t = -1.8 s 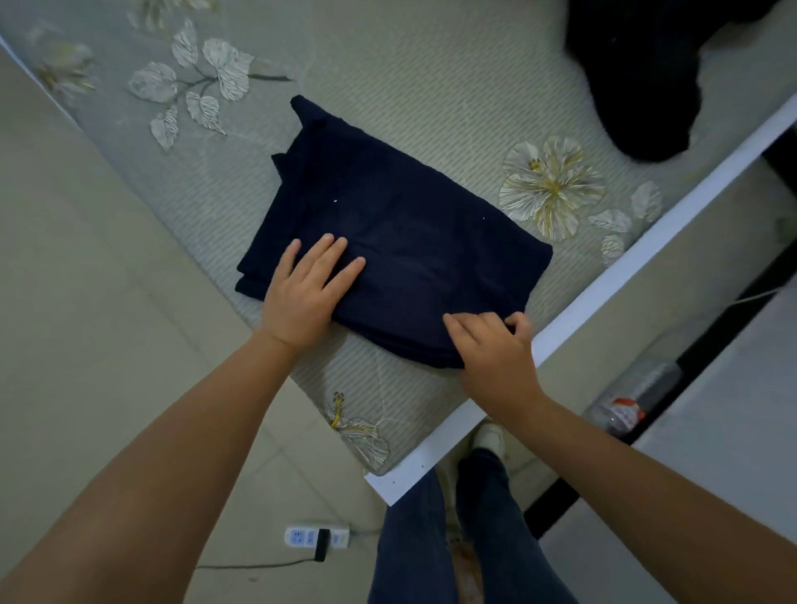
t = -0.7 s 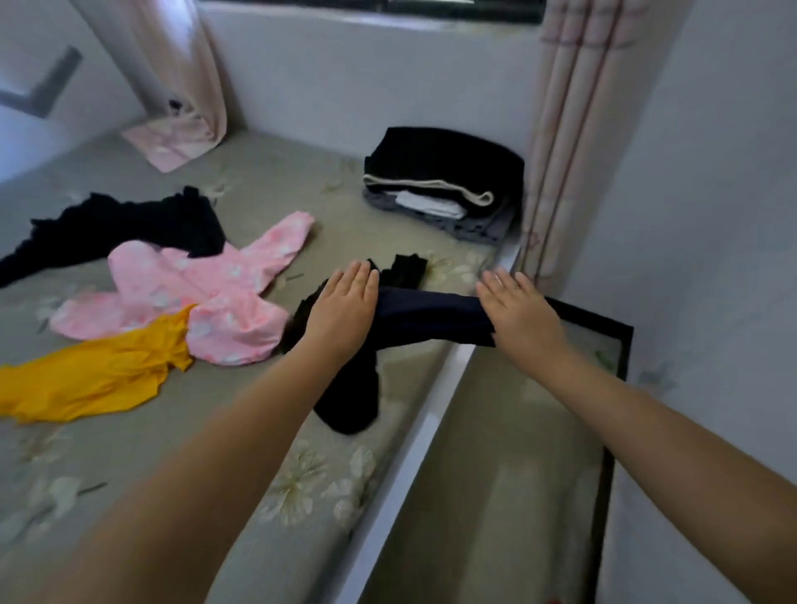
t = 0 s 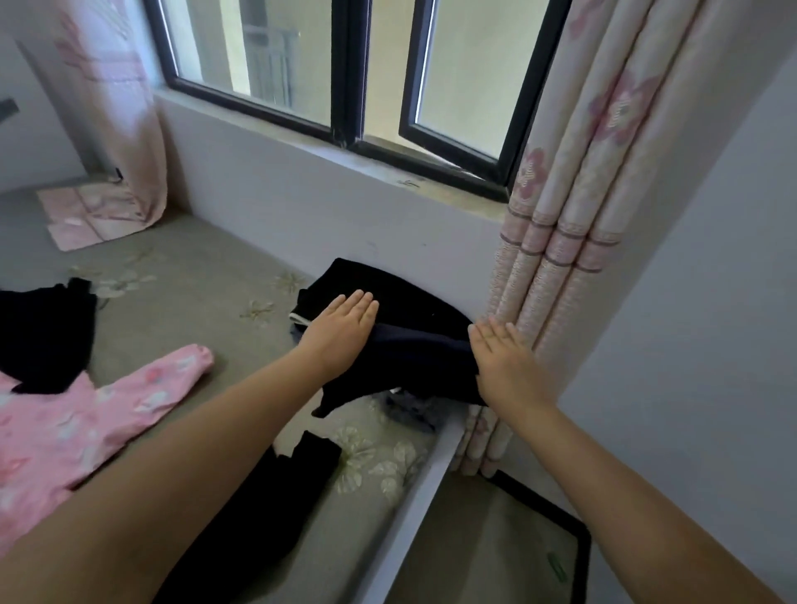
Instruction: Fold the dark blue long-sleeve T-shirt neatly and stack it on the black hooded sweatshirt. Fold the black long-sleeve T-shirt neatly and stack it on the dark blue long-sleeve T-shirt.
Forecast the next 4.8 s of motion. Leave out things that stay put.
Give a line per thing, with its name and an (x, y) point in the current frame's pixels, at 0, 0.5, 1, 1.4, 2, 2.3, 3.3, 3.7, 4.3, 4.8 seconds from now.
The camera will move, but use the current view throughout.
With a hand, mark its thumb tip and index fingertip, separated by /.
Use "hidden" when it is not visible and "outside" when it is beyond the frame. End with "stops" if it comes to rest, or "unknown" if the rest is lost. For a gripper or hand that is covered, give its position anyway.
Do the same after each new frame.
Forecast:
dark blue long-sleeve T-shirt: (413, 361) (375, 321) (343, 283) stops
black long-sleeve T-shirt: (255, 523) (255, 523) (255, 523) (255, 523) (255, 523) (198, 563) (227, 540) (232, 531) (241, 498) (244, 512)
left hand: (356, 323)/(376, 287) (355, 251)/(364, 232) (355, 331)/(368, 310) (353, 343)/(348, 328) outside outside outside outside (147, 553)/(156, 557) (171, 556)/(156, 545)
right hand: (484, 354)/(473, 313) (426, 277)/(425, 254) (389, 337)/(388, 317) (385, 346)/(385, 324) (236, 582)/(220, 544) (233, 568)/(218, 558) (292, 530)/(292, 535) (278, 568)/(268, 562) (288, 420)/(284, 416) (283, 465)/(274, 456)

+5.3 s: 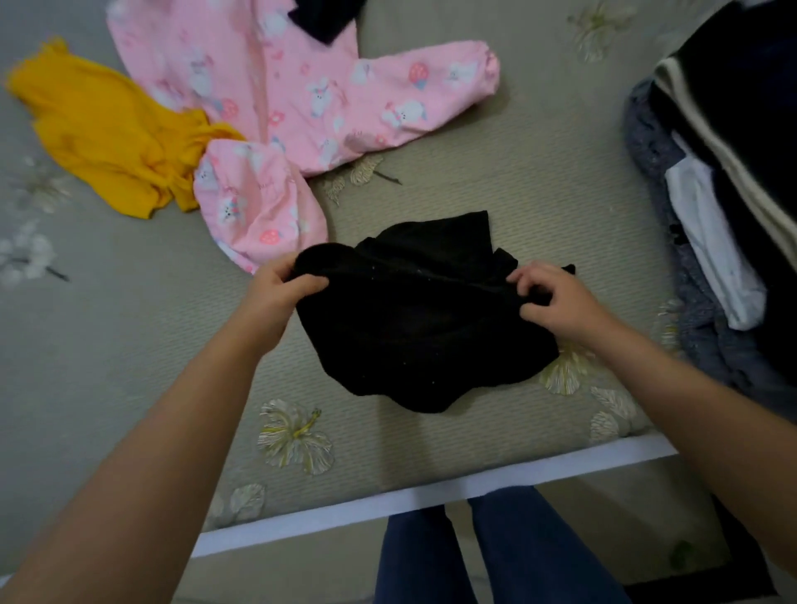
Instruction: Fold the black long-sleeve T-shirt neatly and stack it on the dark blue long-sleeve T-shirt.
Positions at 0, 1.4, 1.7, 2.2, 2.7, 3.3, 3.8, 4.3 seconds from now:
black long-sleeve T-shirt: (417, 311) hidden hidden hidden hidden (163, 343) (221, 279) (250, 287)

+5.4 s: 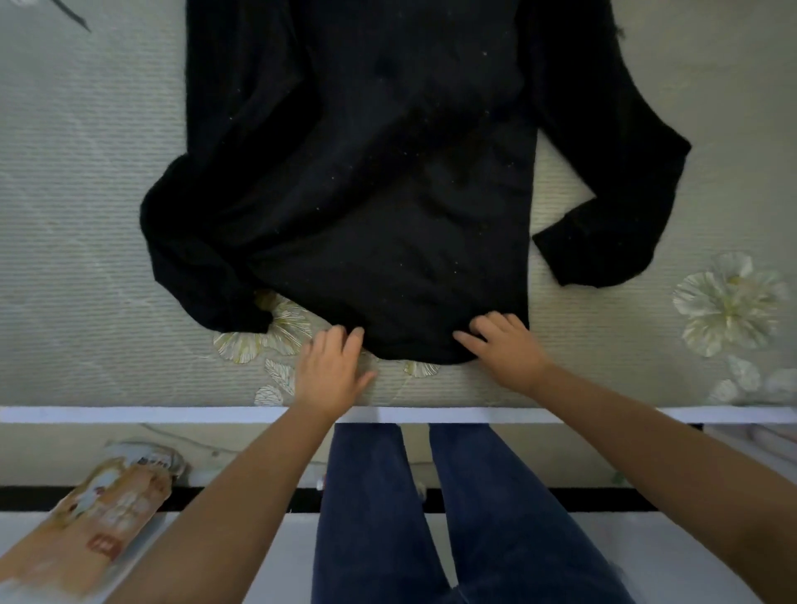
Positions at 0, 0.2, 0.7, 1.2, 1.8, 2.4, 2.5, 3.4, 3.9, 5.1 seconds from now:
black long-sleeve T-shirt: (398, 156) (394, 153) (402, 141) (404, 207) (402, 213) (410, 177) (409, 192) (308, 157) (306, 137) (426, 194)
left hand: (371, 377)/(350, 333) (396, 360)/(373, 319) (240, 339)/(250, 300) (158, 403)/(187, 384) (270, 431)/(293, 412) (78, 326)/(87, 315) (46, 303)/(42, 275) outside outside outside
right hand: (498, 385)/(473, 351) (491, 337)/(468, 324) (612, 357)/(590, 335) (602, 425)/(563, 392) (517, 400)/(517, 383) (354, 302)/(334, 260) (336, 277)/(318, 240) outside (128, 98)/(147, 76) (576, 244)/(592, 216)

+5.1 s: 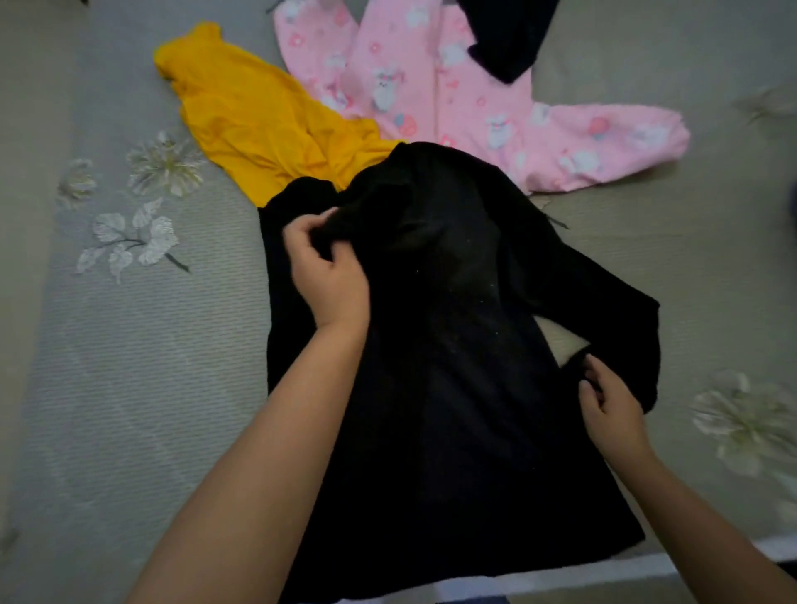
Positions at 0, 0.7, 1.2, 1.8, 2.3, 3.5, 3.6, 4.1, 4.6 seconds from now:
black long-sleeve T-shirt: (448, 361) (456, 361) (414, 326) (374, 291) (382, 326) (413, 328) (423, 328) (415, 341) (369, 330)
left hand: (333, 237)/(324, 216) (355, 280)/(361, 261) (319, 242)/(325, 212) (226, 231)/(229, 231) (293, 328)/(289, 319) (490, 329)/(479, 282) (493, 328)/(479, 282) (315, 286)/(300, 251) (229, 306)/(216, 289)
right hand: (582, 386)/(587, 359) (548, 312)/(549, 291) (509, 273)/(508, 269) (478, 201)/(470, 197) (442, 238)/(453, 211) (610, 404)/(612, 382) (655, 356)/(658, 373) (505, 111)/(499, 107) (329, 318)/(322, 287)

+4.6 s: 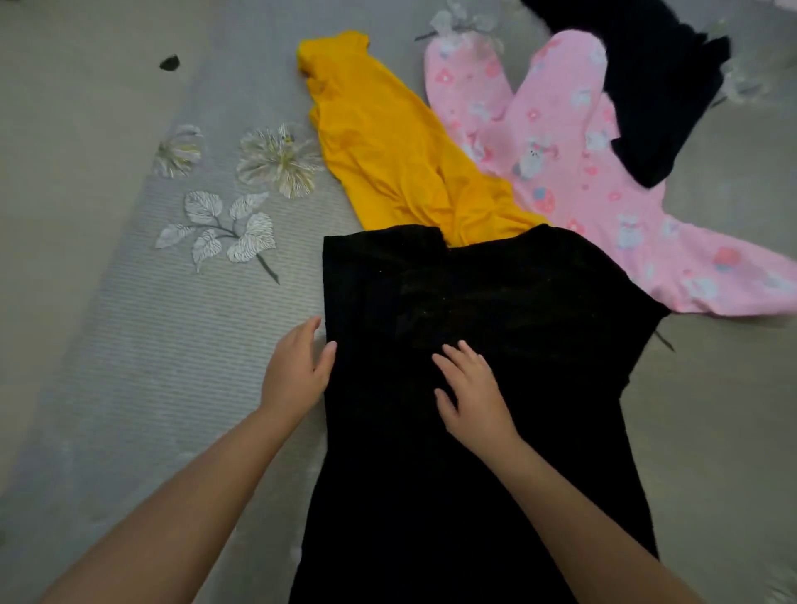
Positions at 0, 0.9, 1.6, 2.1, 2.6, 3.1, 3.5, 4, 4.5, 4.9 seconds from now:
black long-sleeve T-shirt: (479, 417) (460, 415) (449, 428) (428, 407) (428, 407) (443, 386) (450, 371) (454, 504) (470, 472) (467, 457)
left hand: (329, 343)/(314, 317) (358, 328)/(335, 294) (443, 329)/(425, 290) (457, 376)/(446, 336) outside outside outside outside (350, 463)/(358, 449) (394, 359)/(391, 314)
right hand: (435, 389)/(433, 351) (568, 410)/(567, 356) (671, 292)/(669, 287) (642, 395)/(653, 372) outside outside outside outside (694, 503)/(684, 474) (647, 381)/(651, 366)

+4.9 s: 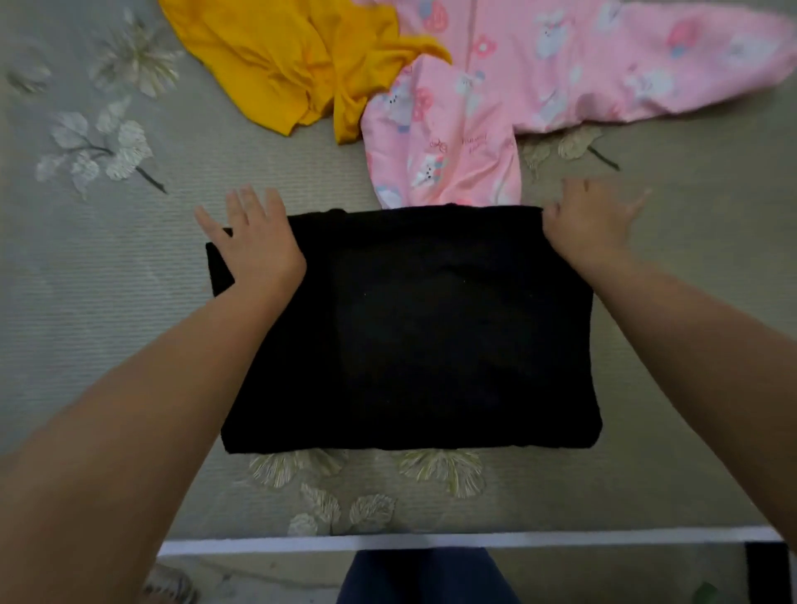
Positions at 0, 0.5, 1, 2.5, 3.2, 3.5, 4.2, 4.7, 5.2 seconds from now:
black long-sleeve T-shirt: (411, 330) (416, 323) (420, 357) (482, 464) (344, 454) (311, 433) (312, 422) (321, 411) (377, 492)
left hand: (277, 236)/(263, 188) (288, 370)/(256, 342) (286, 415)/(255, 381) (567, 357)/(564, 352) (280, 390)/(282, 388) (202, 379)/(204, 388) (234, 440)/(267, 421) (233, 421)/(269, 404) (318, 465)/(360, 440)
right hand: (564, 201)/(575, 184) (526, 376)/(569, 348) (567, 403)/(576, 374) (575, 479)/(594, 474) (296, 548)/(302, 511) (196, 543)/(207, 511) (207, 475)/(264, 465) (269, 491)/(292, 466) outside/(410, 565)

